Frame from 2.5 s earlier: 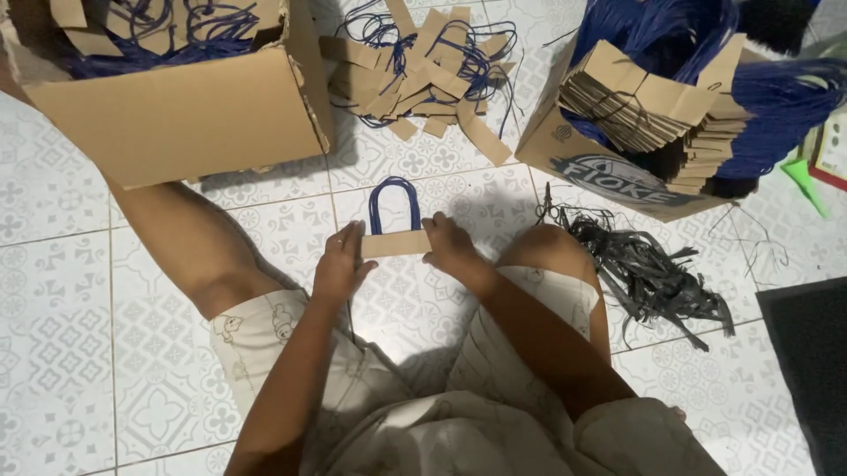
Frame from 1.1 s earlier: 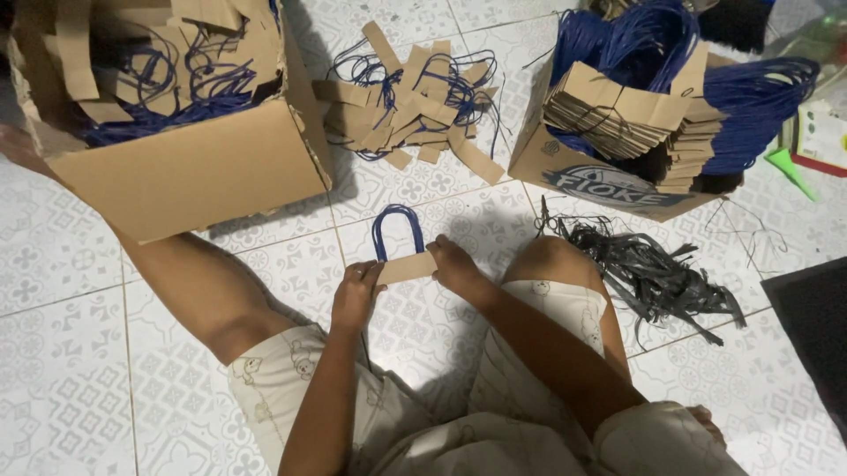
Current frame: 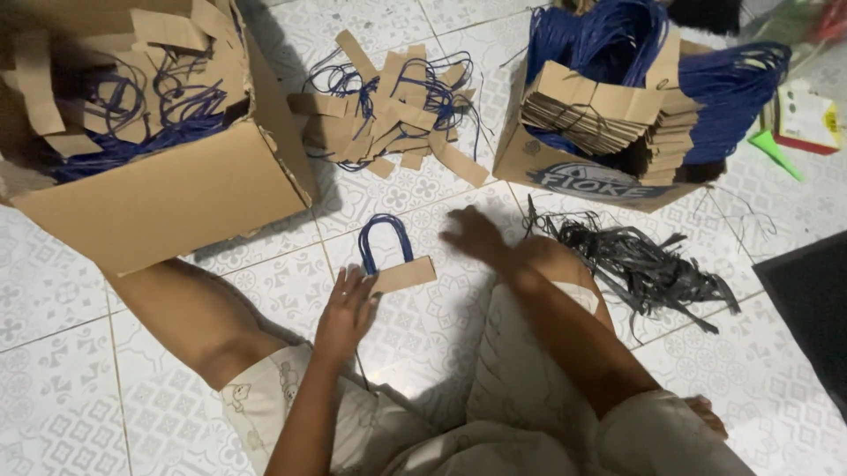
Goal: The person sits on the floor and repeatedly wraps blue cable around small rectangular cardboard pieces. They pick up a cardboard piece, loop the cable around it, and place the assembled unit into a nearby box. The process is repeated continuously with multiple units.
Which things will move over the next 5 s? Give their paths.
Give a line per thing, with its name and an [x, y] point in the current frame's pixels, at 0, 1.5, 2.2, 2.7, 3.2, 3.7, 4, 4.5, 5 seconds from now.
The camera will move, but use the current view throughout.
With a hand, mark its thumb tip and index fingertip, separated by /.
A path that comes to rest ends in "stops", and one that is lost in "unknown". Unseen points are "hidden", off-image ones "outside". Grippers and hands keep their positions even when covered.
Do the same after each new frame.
cardboard strip with blue loop: [457, 160] [387, 230] [409, 261] [413, 255] [425, 245] [411, 241] [404, 256] [391, 272] [399, 286]
left hand: [374, 298]/[378, 275] [383, 265]/[387, 260] [394, 294]/[383, 280] [328, 268]/[339, 247] [334, 262]/[348, 258] [370, 270]/[354, 249] [383, 268]/[372, 260] [368, 276]/[362, 262] [376, 282]/[371, 276]
right hand: [439, 236]/[446, 215] [396, 314]/[381, 300] [407, 248]/[416, 244] [407, 249]/[404, 249] [436, 224]/[429, 229] [422, 231]/[423, 234] [424, 246]/[430, 241] [412, 250]/[415, 246] [416, 278]/[414, 266]

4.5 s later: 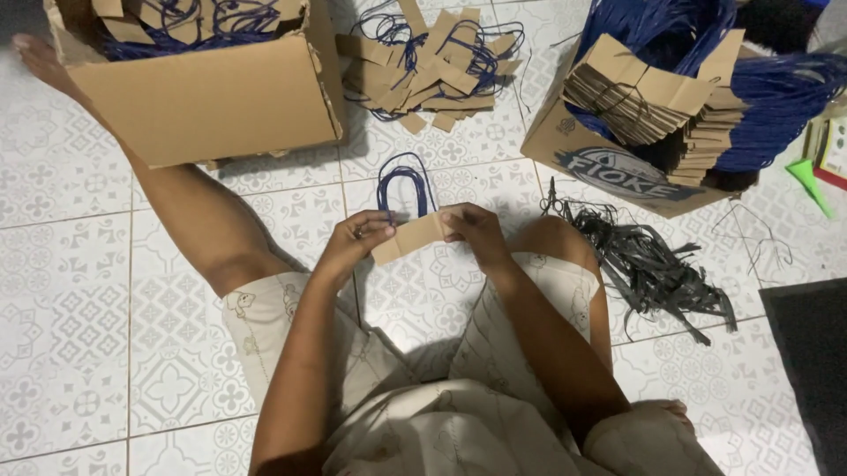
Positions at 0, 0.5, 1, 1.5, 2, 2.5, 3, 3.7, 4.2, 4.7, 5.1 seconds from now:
cardboard strip with blue loop: [410, 237] [414, 253] [410, 262] [410, 257] [413, 260] [411, 244] [409, 257] [411, 236] [409, 239] [408, 240] hidden
left hand: [393, 231]/[389, 216] [398, 241]/[394, 234] [393, 248]/[395, 243] [392, 248]/[394, 241] [393, 250]/[396, 242] [389, 221]/[390, 213] [390, 200]/[387, 194] [391, 204]/[393, 177] [416, 257]/[413, 225] [409, 247]/[418, 228] [403, 253]/[417, 235]
right hand: [441, 214]/[444, 212] [437, 245]/[436, 234] [436, 252]/[433, 240] [436, 247]/[434, 234] [438, 250]/[435, 238] [439, 232]/[432, 217] [439, 242]/[431, 231] [427, 225]/[423, 213] [435, 236]/[432, 221] [441, 249]/[432, 226] [440, 252]/[431, 227]

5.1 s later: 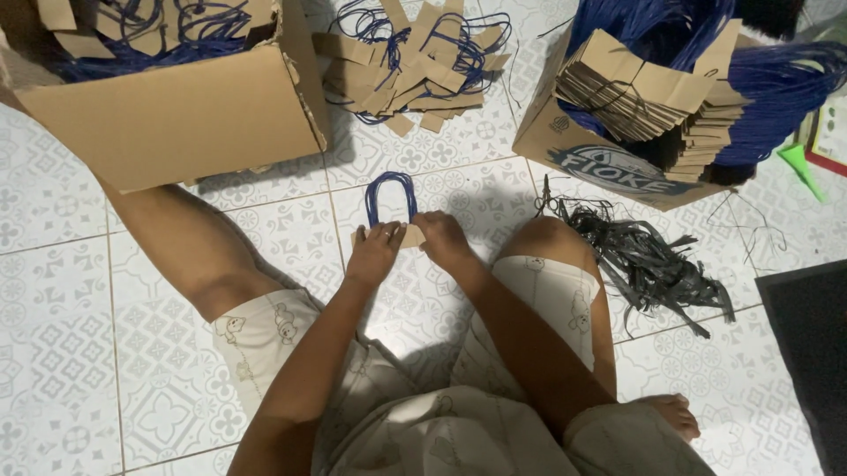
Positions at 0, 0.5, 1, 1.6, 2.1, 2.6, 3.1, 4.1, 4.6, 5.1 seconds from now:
left hand: [388, 250]/[401, 230] [391, 255]/[390, 216] [379, 259]/[361, 220] [373, 250]/[382, 222] [415, 264]/[405, 231] [413, 264]/[404, 226] [370, 257]/[374, 223] [375, 249]/[378, 212] [374, 250]/[385, 219] [389, 246]/[391, 216]
right hand: [425, 247]/[414, 222] [412, 243]/[417, 208] [415, 235]/[428, 205] [428, 245]/[413, 221] [426, 245]/[417, 220] [424, 246]/[419, 226] [425, 254]/[420, 216] [416, 250]/[408, 221] stops

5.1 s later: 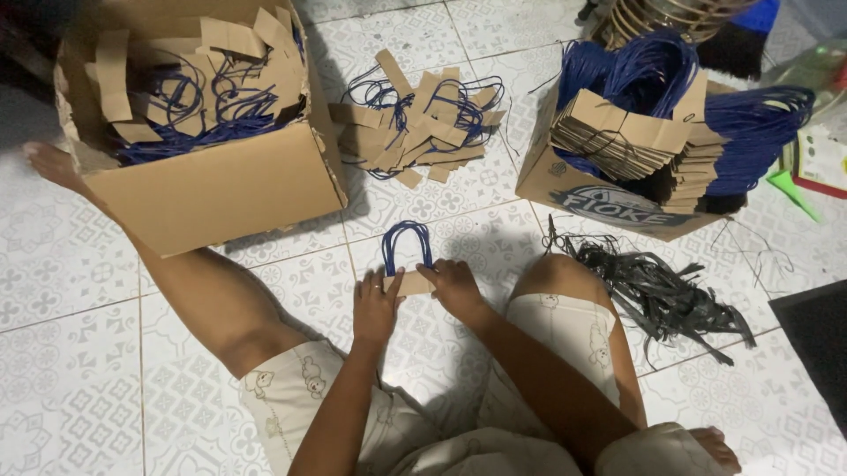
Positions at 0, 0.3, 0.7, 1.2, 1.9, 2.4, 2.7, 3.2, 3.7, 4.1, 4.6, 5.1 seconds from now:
left hand: [402, 297]/[402, 267] [422, 305]/[416, 275] [421, 308]/[412, 279] [392, 307]/[379, 263] [390, 307]/[380, 273] [395, 308]/[384, 273] [390, 308]/[383, 276] [386, 307]/[377, 277] [384, 296]/[369, 276] [383, 290]/[376, 284] [387, 291]/[386, 291] [381, 291]/[369, 283]
right hand: [437, 294]/[419, 267] [433, 297]/[425, 272] [437, 302]/[429, 289] [441, 303]/[440, 258] [446, 299]/[436, 267] [446, 298]/[439, 268] [446, 295]/[438, 270] [426, 306]/[416, 286] stops

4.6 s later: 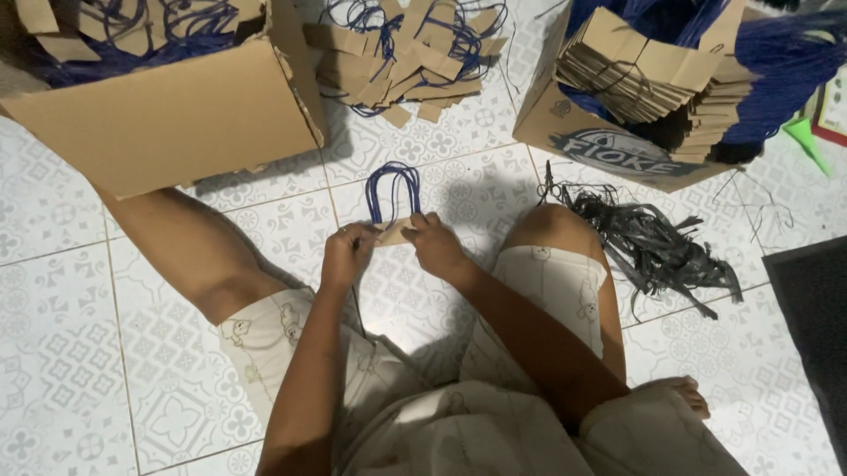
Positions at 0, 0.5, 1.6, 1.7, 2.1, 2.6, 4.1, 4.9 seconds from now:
left hand: [376, 237]/[376, 237] [371, 238]/[358, 229] [374, 185]/[381, 175] [374, 184]/[384, 174] [387, 178]/[393, 174] [399, 181]/[405, 179] [382, 210]/[360, 220] [374, 257]/[367, 225]
right hand: [418, 252]/[404, 232] [419, 251]/[404, 233] [423, 256]/[406, 240] [425, 256]/[407, 240] [425, 255]/[407, 240] [420, 252]/[406, 241] [399, 204]/[421, 213] [434, 242]/[428, 215]

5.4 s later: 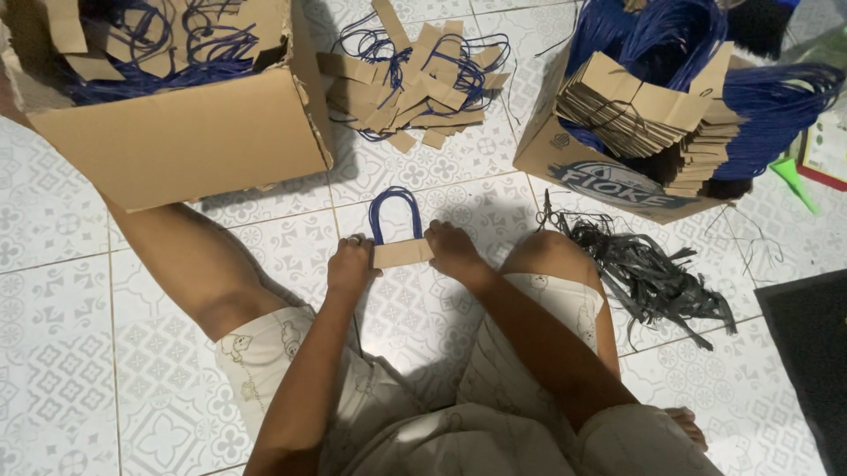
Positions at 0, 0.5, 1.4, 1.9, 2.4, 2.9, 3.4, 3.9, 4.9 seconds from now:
cardboard strip with blue loop: hidden hidden hidden hidden hidden [418, 111] [467, 119] [467, 139] [458, 221]
cardboard strip with blue loop: hidden hidden hidden hidden hidden hidden [473, 109] [480, 111] [414, 230]
left hand: [377, 274]/[369, 243] [413, 279]/[400, 240] [363, 253]/[364, 239] [370, 229]/[370, 221] [368, 224]/[371, 217] [367, 225]/[370, 216] [410, 207]/[411, 195] [464, 206]/[439, 160] [372, 218]/[389, 197]
right hand: [434, 262]/[428, 241] [421, 270]/[416, 247] [434, 237]/[434, 228] [411, 172]/[414, 170] [385, 136]/[389, 140] [445, 115]/[445, 116] [494, 161]/[500, 164] [500, 175]/[512, 171] [478, 202]/[479, 193]

